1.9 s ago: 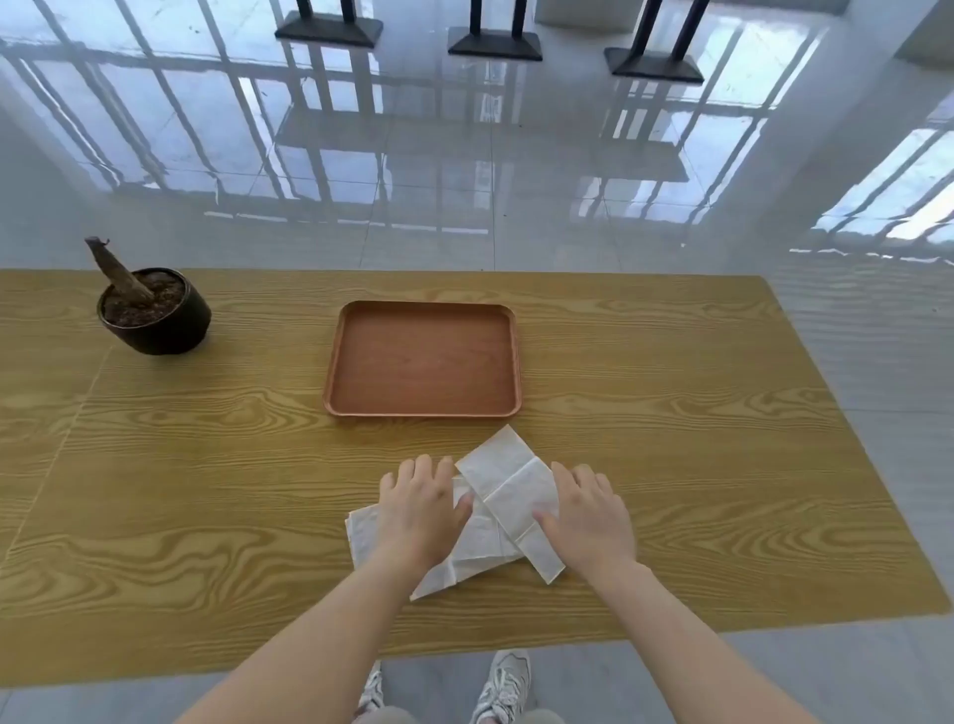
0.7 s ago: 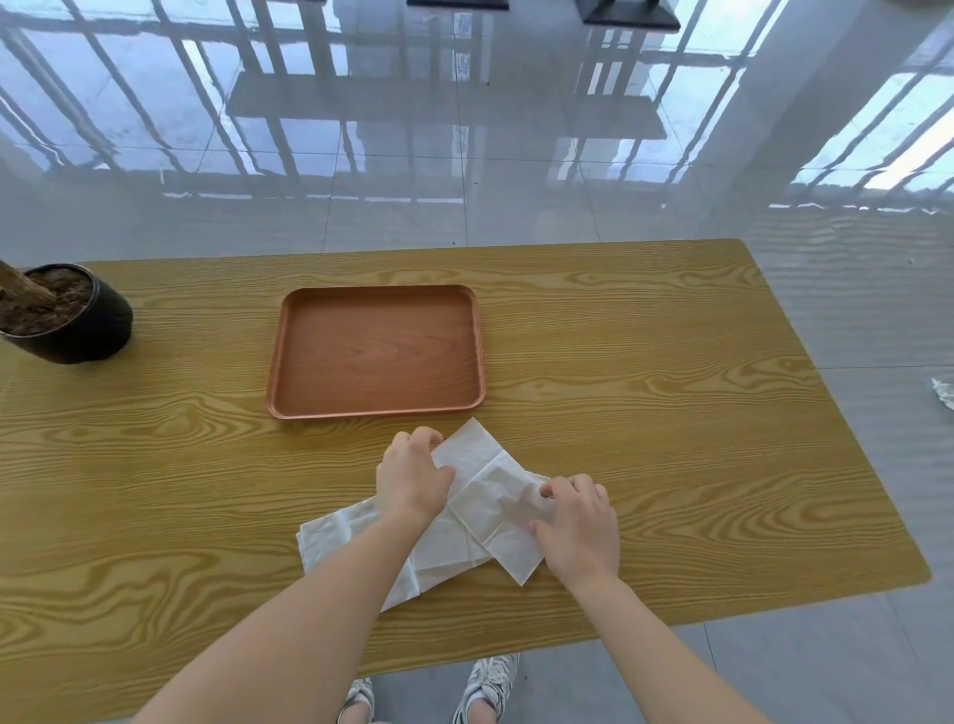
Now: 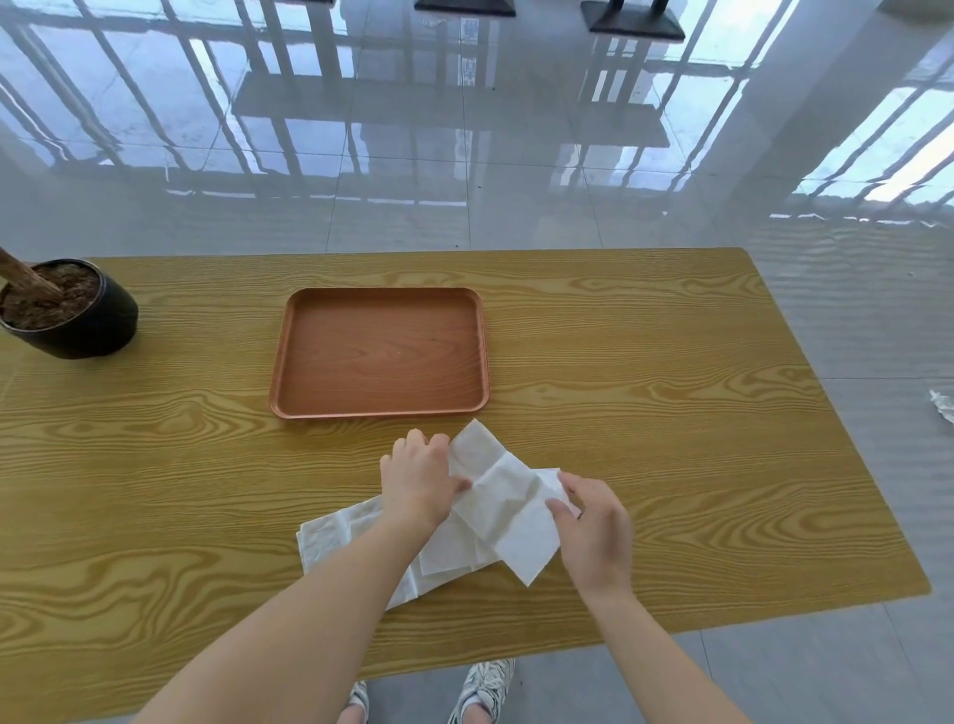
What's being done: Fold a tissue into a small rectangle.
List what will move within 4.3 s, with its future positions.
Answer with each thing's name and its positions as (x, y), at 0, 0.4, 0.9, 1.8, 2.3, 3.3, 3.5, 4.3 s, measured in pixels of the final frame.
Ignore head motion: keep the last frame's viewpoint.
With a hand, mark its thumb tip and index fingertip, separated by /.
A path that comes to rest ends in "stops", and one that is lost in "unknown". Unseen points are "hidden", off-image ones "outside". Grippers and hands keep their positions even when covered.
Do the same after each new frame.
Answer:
white paper tissue: (504, 499) (508, 503) (499, 472) (204, 502) (208, 511) (174, 514) (180, 514) (198, 500)
left hand: (469, 471)/(443, 442) (460, 467)/(458, 459) (441, 450)/(437, 432) (137, 526)/(113, 516) (170, 567)/(165, 532) (173, 578)/(149, 531) (175, 583)/(161, 539) (193, 569)/(199, 541)
right hand: (557, 502)/(564, 480) (571, 512)/(577, 494) (570, 486)/(569, 473) (296, 454)/(279, 443) (275, 481)/(287, 445) (251, 492)/(232, 486) (254, 518)/(233, 503) (268, 563)/(250, 536)

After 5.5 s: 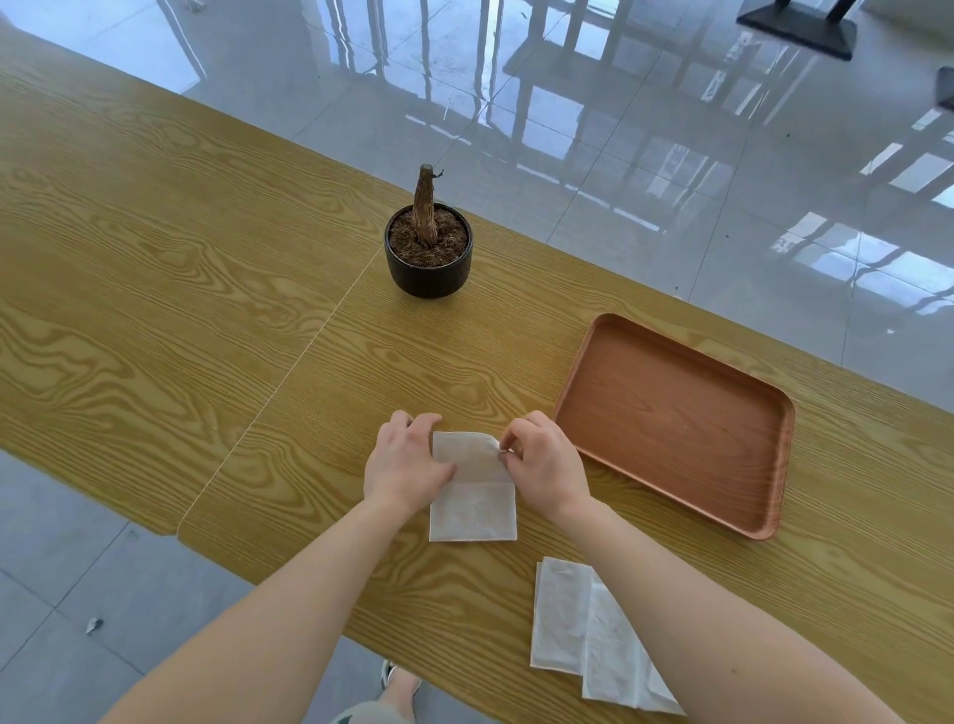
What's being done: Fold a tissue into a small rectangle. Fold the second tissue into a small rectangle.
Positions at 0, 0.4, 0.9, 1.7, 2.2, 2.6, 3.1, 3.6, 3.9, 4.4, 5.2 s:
white paper tissue: (473, 487) (476, 491) (474, 513) (467, 515) (470, 505) (474, 477) (475, 450) stops
left hand: (456, 463)/(437, 417) (455, 462)/(454, 464) (420, 539)/(431, 542) (430, 563)/(443, 539) (447, 557)/(438, 551) (451, 522)/(445, 529) (448, 493)/(452, 495) (472, 531)/(480, 479) (475, 536)/(491, 502) (607, 653)/(611, 635) (681, 661)/(659, 635)
right hand: (504, 450)/(505, 449) (505, 475)/(511, 415) (519, 523)/(502, 521) (508, 520)/(508, 519) (492, 487)/(512, 504) (500, 450)/(507, 462) (501, 419)/(509, 432) (506, 428)/(511, 438) (574, 493)/(575, 497) (755, 679)/(758, 667) (795, 690)/(803, 646)

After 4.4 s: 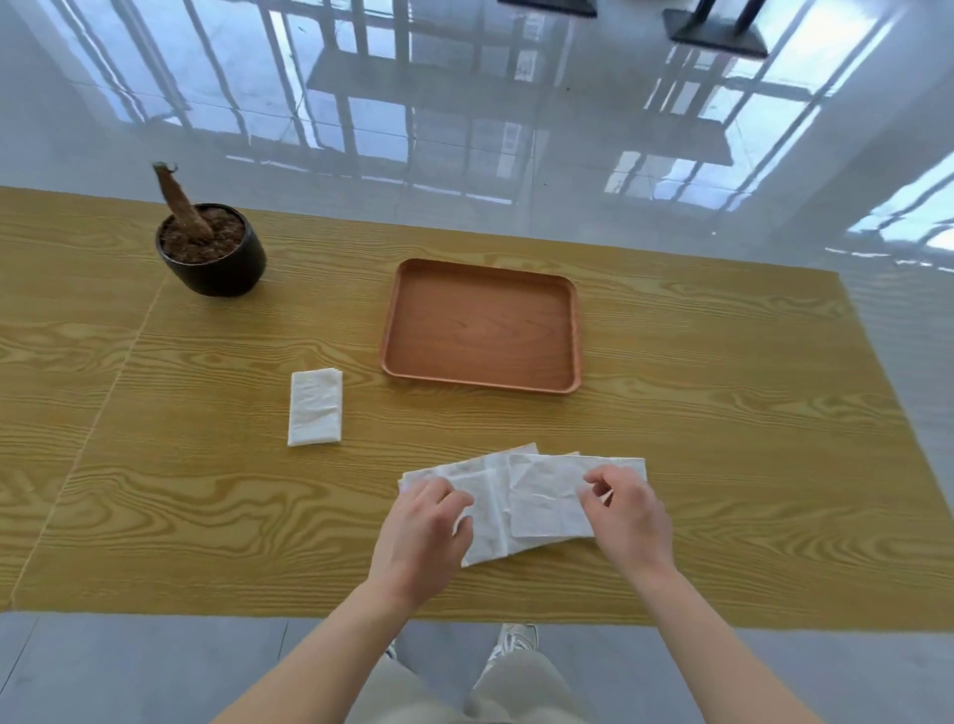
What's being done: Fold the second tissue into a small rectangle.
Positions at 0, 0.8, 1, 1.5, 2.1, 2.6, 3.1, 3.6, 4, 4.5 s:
left hand: (464, 520)/(466, 507) (527, 502)/(509, 493) (543, 468)/(524, 451) (533, 465)/(528, 461) (520, 458)/(521, 443) (529, 453)/(530, 437) (559, 428)/(559, 411) (553, 517)/(554, 490) (539, 523)/(534, 513) (537, 485)/(519, 452)
right hand: (583, 490)/(584, 482) (620, 489)/(618, 455) (620, 485)/(618, 454) (623, 485)/(626, 461) (603, 468)/(612, 456) (597, 478)/(594, 451) (612, 502)/(620, 496) (588, 543)/(598, 537) (611, 470)/(612, 454) (593, 469)/(588, 463)

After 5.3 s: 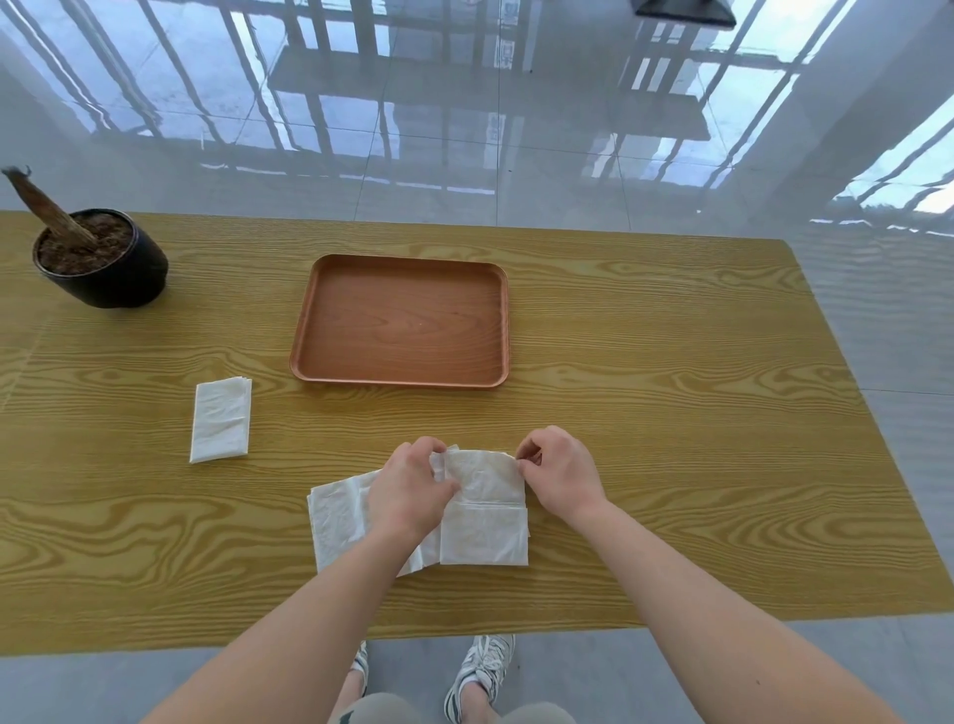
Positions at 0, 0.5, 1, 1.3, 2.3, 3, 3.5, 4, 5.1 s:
white paper tissue: (484, 508) (484, 510) (483, 531) (481, 533) (489, 536) (479, 536) (487, 528) (461, 472) (214, 424)
left hand: (455, 476)/(444, 445) (461, 469)/(455, 460) (442, 529)/(449, 524) (418, 548)/(430, 555) (486, 594)/(470, 514) (450, 557)/(445, 518) (444, 543)/(440, 515) (462, 498)/(467, 517) (193, 443)/(191, 437)
right hand: (521, 462)/(520, 464) (524, 481)/(517, 467) (523, 531)/(513, 527) (525, 548)/(521, 552) (493, 570)/(505, 503) (514, 530)/(512, 511) (526, 520)/(526, 518) (477, 489)/(485, 488) (237, 441)/(246, 444)

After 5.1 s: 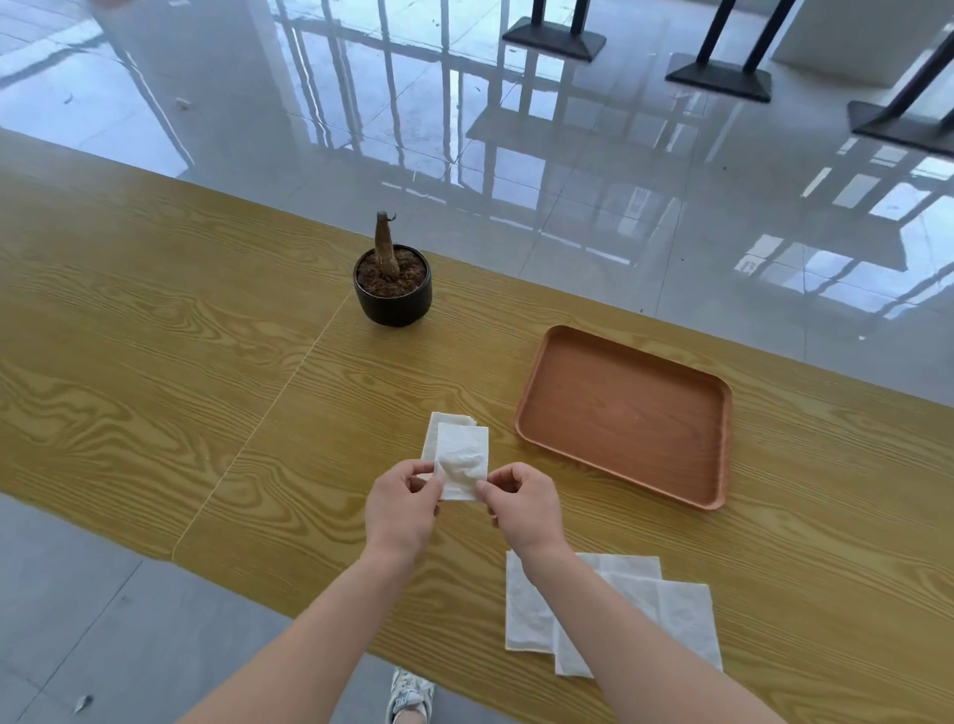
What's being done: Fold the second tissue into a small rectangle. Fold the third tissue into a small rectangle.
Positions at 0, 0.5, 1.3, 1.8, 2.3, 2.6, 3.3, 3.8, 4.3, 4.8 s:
white paper tissue: (462, 463) (448, 443) (446, 451) stops
white paper tissue: (532, 605) (532, 605) (532, 605) (532, 605) (532, 605) (532, 605) (577, 598) (594, 586) (589, 585) (598, 583)
white paper tissue: (656, 615) (656, 615) (656, 615) (656, 615) (656, 615) (656, 615) (690, 646) (806, 630) (811, 639) (811, 639)
left hand: (442, 474)/(441, 468) (427, 452)/(427, 447) (423, 464)/(423, 458) (428, 465)/(424, 456) (423, 469)/(420, 446) (467, 532)/(469, 519) (563, 608)/(556, 564) (561, 595)/(556, 541) (514, 617)/(519, 601) (540, 588)/(539, 591)
right hand: (476, 485)/(483, 490) (461, 464)/(466, 468) (460, 469)/(466, 474) (461, 466)/(468, 472) (475, 477)/(486, 471) (613, 537)/(611, 533) (726, 681)/(726, 618) (824, 673)/(846, 637) (650, 667)/(647, 637) (664, 639)/(666, 646)

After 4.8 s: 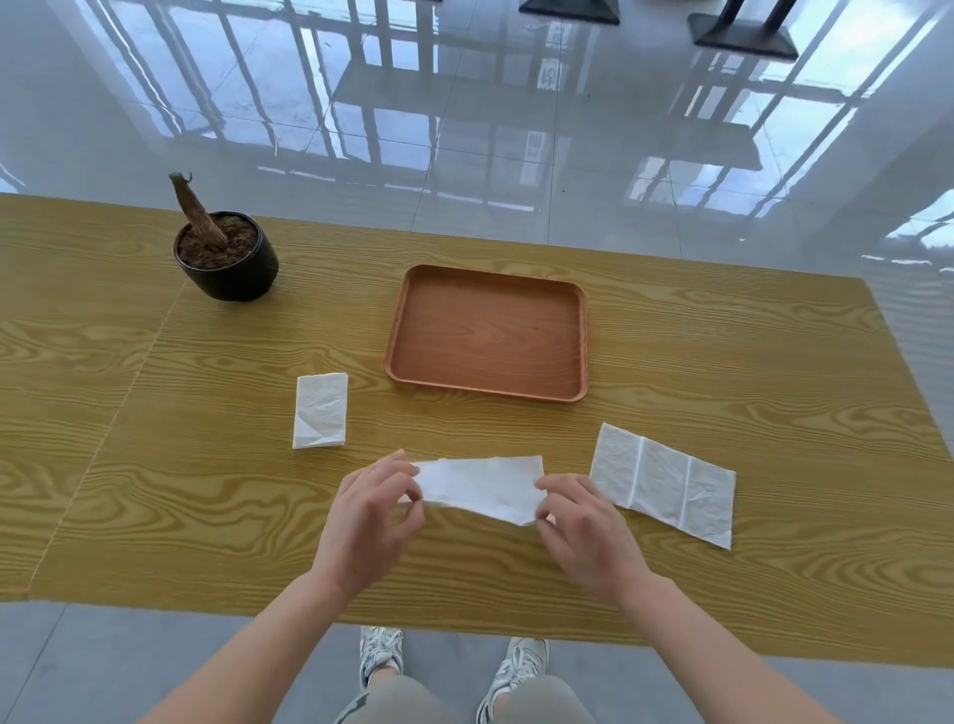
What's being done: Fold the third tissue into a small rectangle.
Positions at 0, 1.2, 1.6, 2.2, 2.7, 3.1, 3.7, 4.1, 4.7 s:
white paper tissue: (474, 488) (460, 491) (447, 490) (460, 479) (459, 480) (461, 482) (458, 486) (458, 488) (463, 513)
left hand: (420, 508)/(416, 510) (431, 539)/(443, 523) (415, 545)/(432, 512) (461, 568)/(452, 512) (458, 568)/(452, 519) (433, 457)/(411, 434) (436, 459)/(416, 425) (435, 457)/(427, 459) (408, 533)/(420, 531)
right hand: (542, 519)/(543, 525) (520, 465)/(518, 446) (506, 497)/(484, 482) (484, 561)/(485, 508) (492, 551)/(496, 504) (488, 431)/(492, 419) (485, 440)/(488, 442) (490, 458)/(483, 453) (499, 524)/(492, 523)

